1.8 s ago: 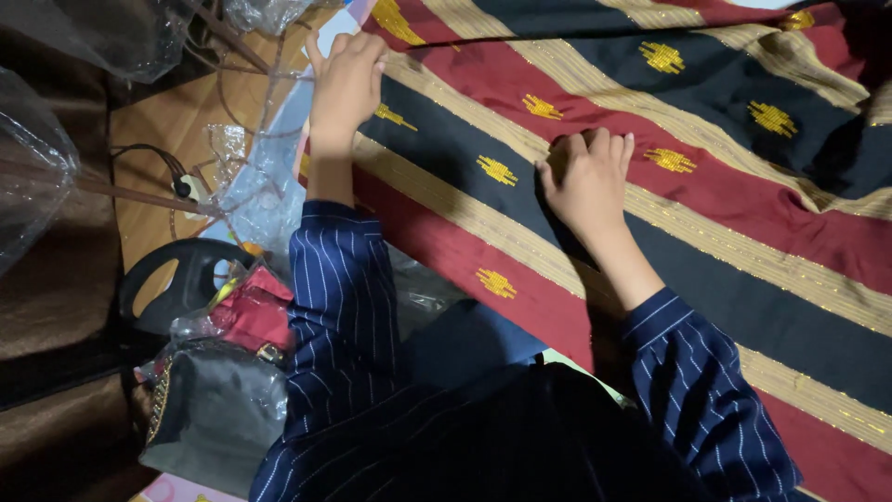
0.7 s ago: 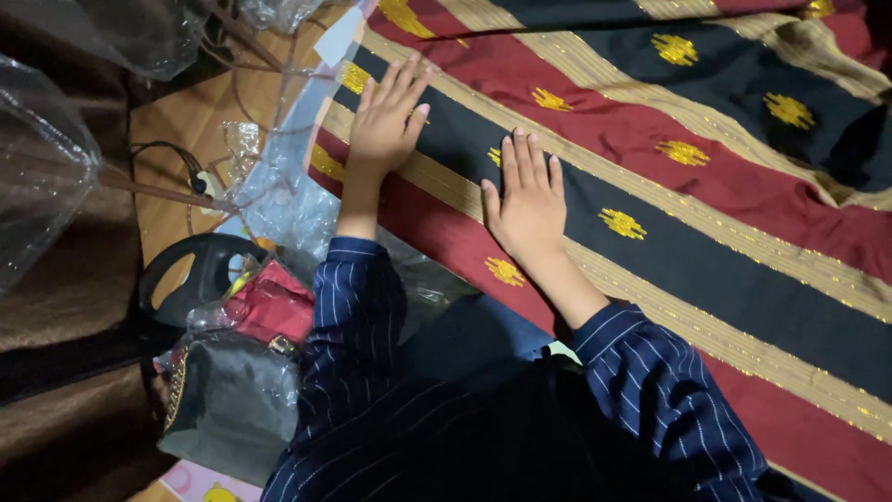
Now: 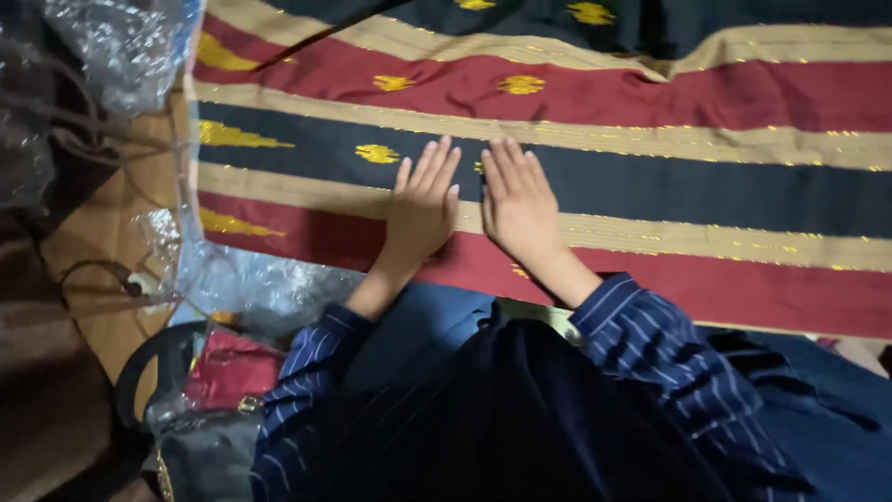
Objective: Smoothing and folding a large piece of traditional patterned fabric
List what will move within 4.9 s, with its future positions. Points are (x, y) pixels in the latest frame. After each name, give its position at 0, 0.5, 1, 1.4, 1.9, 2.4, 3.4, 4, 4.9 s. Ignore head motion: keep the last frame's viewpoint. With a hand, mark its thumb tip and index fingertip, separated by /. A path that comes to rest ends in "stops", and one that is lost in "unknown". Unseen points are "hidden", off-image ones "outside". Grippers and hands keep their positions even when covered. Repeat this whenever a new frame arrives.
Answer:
red, black and gold striped fabric: (655, 112) (675, 113) (696, 122) (708, 108) (710, 118) (718, 120) (733, 111) (737, 128) (698, 111)
left hand: (454, 186)/(460, 148) (568, 232)/(591, 200) (649, 240)/(670, 186) (792, 158)/(800, 122) (799, 133)/(789, 123) (851, 190)/(879, 157) outside outside outside
right hand: (489, 187)/(484, 148) (639, 209)/(631, 168) (790, 211)/(776, 183) outside outside outside outside outside outside

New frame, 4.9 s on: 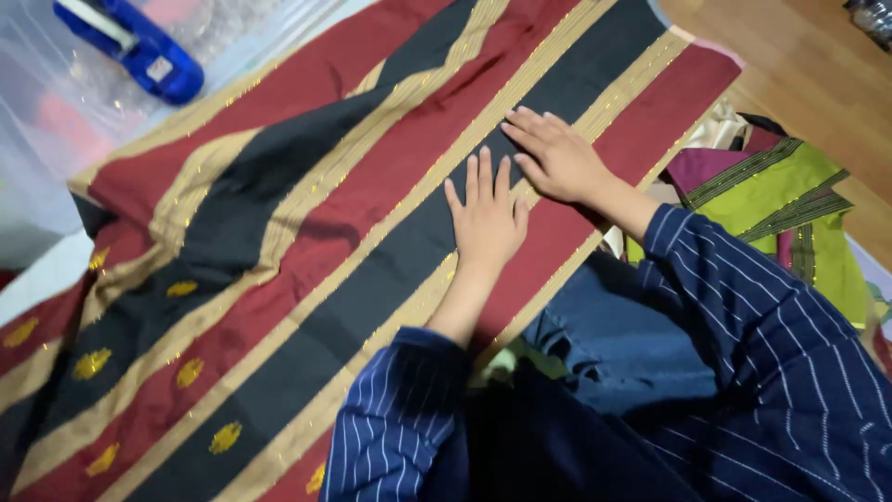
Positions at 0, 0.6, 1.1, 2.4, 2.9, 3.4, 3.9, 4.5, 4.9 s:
red, black and gold striped fabric: (309, 293) (329, 263) (342, 273) (375, 327) (365, 307) (367, 302) (357, 319) (354, 304) (350, 303)
left hand: (522, 203)/(502, 160) (564, 281)/(554, 242) (506, 234)/(499, 224) (431, 375)/(439, 349) (476, 251)/(468, 247) (501, 240)/(477, 172) (501, 191)/(499, 167) (491, 174)/(488, 166) (471, 160)/(468, 165)
right hand: (521, 157)/(506, 125) (596, 105)/(585, 85) (574, 221)/(537, 187) (614, 207)/(584, 208) (626, 182)/(585, 172) (593, 184)/(589, 169) (541, 159)/(522, 152) (534, 116)/(532, 109) (560, 99)/(553, 59)

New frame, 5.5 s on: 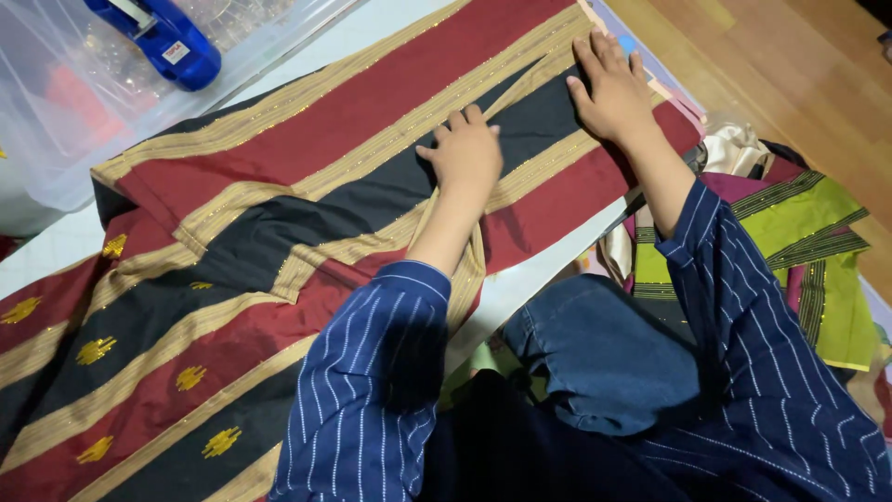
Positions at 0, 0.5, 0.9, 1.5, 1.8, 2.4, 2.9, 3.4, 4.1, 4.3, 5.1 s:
red, black and gold striped fabric: (304, 286) (305, 291) (298, 296) (318, 271) (328, 270) (320, 279) (316, 273) (311, 289) (278, 305) (274, 308) (276, 325)
left hand: (493, 131)/(469, 114) (471, 135)/(466, 106) (543, 177)/(519, 126) (454, 170)/(445, 163) (451, 147)/(446, 149) (496, 150)/(488, 129) (518, 188)/(504, 155) (387, 367)/(376, 356) (297, 311)/(291, 289) (316, 419)/(260, 343) (213, 388)/(225, 374)
right hand: (573, 81)/(580, 38) (537, 108)/(547, 57) (544, 140)/(541, 98) (590, 95)/(591, 49) (522, 137)/(515, 97) (508, 168)/(503, 123) (609, 111)/(612, 78) (481, 195)/(472, 156) (408, 218)/(373, 195) (400, 199)/(397, 195) (403, 208)/(386, 199)

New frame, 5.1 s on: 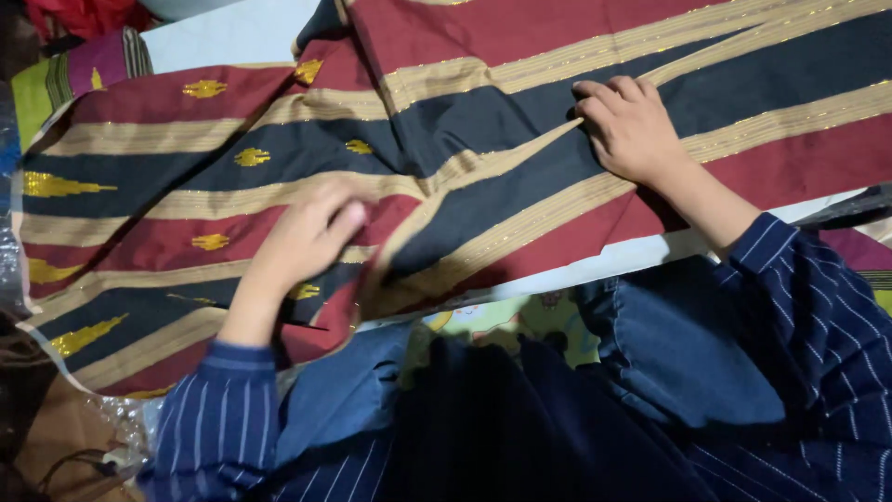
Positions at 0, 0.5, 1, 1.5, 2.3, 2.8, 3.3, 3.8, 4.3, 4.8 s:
red, black and gold striped fabric: (425, 181) (427, 182) (431, 180) (426, 186) (453, 170) (454, 153) (464, 150) (461, 160) (467, 175) (466, 163)
left hand: (361, 209)/(368, 203) (342, 226)/(333, 201) (412, 242)/(424, 204) (396, 247)/(391, 221) (471, 166)/(472, 154) (465, 96)/(461, 82) (539, 244)/(567, 184) (490, 248)/(538, 214) (485, 146)/(477, 125) (517, 137)/(503, 103)
right hand: (592, 123)/(582, 104) (595, 117)/(587, 102) (604, 129)/(596, 108) (604, 126)/(597, 71) (682, 119)/(693, 75) (633, 63)/(635, 52) (616, 182)/(612, 124) (693, 234)/(634, 195) (661, 103)/(656, 77) (652, 78)/(654, 65)

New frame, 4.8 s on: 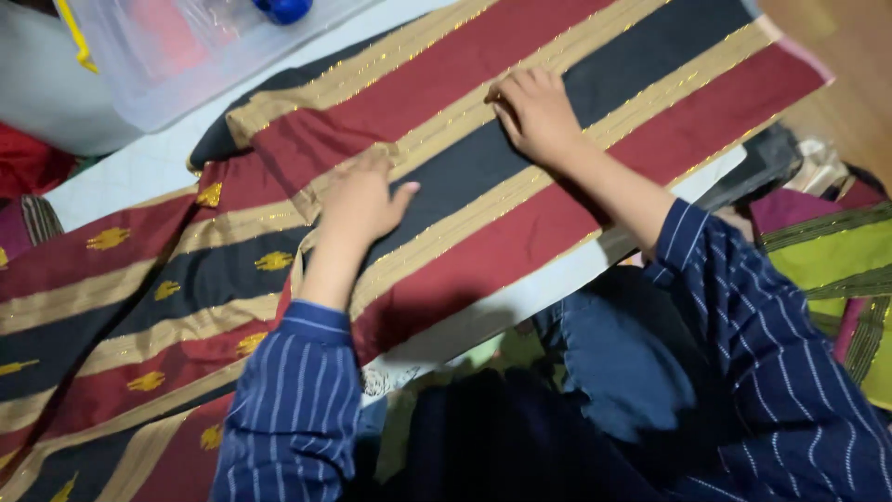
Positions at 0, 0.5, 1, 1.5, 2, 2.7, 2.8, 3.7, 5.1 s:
red, black and gold striped fabric: (374, 223) (367, 236) (363, 233) (364, 225) (376, 209) (368, 212) (366, 216) (372, 223) (331, 243)
left hand: (409, 187)/(387, 163) (415, 186)/(414, 171) (455, 74)/(446, 40) (534, 204)/(517, 148) (520, 182)/(511, 132) (462, 118)/(458, 107) (464, 120)/(460, 109) (479, 229)/(480, 195) (201, 279)/(197, 271)
right hand: (498, 105)/(495, 95) (492, 126)/(500, 113) (515, 129)/(516, 117) (533, 151)/(523, 115) (590, 113)/(586, 66) (529, 145)/(524, 104) (527, 145)/(525, 105) (481, 188)/(466, 147) (423, 184)/(402, 146)

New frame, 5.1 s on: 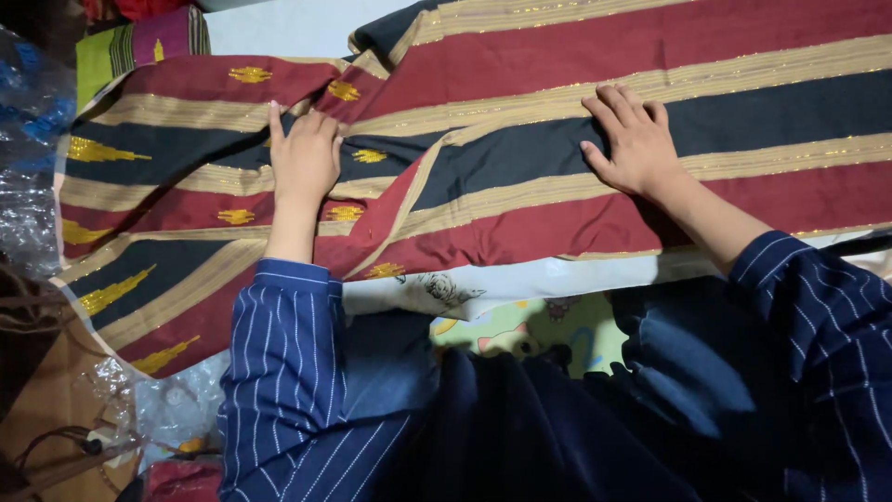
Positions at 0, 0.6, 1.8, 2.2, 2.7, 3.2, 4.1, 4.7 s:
red, black and gold striped fabric: (467, 160) (470, 160) (470, 149) (465, 140) (458, 147) (451, 153) (457, 185) (455, 185)
left hand: (334, 138)/(334, 127) (436, 166)/(436, 144) (387, 188)/(373, 167) (375, 139)/(352, 133) (347, 149)/(326, 122) (427, 226)/(455, 205) (421, 316)/(448, 265) (373, 176)/(362, 193)
right hand: (586, 145)/(589, 96) (551, 151)/(546, 105) (528, 131)/(521, 100) (527, 141)/(516, 109) (536, 137)/(533, 97) (567, 255)/(522, 199) (623, 280)/(540, 249) (590, 116)/(598, 100)

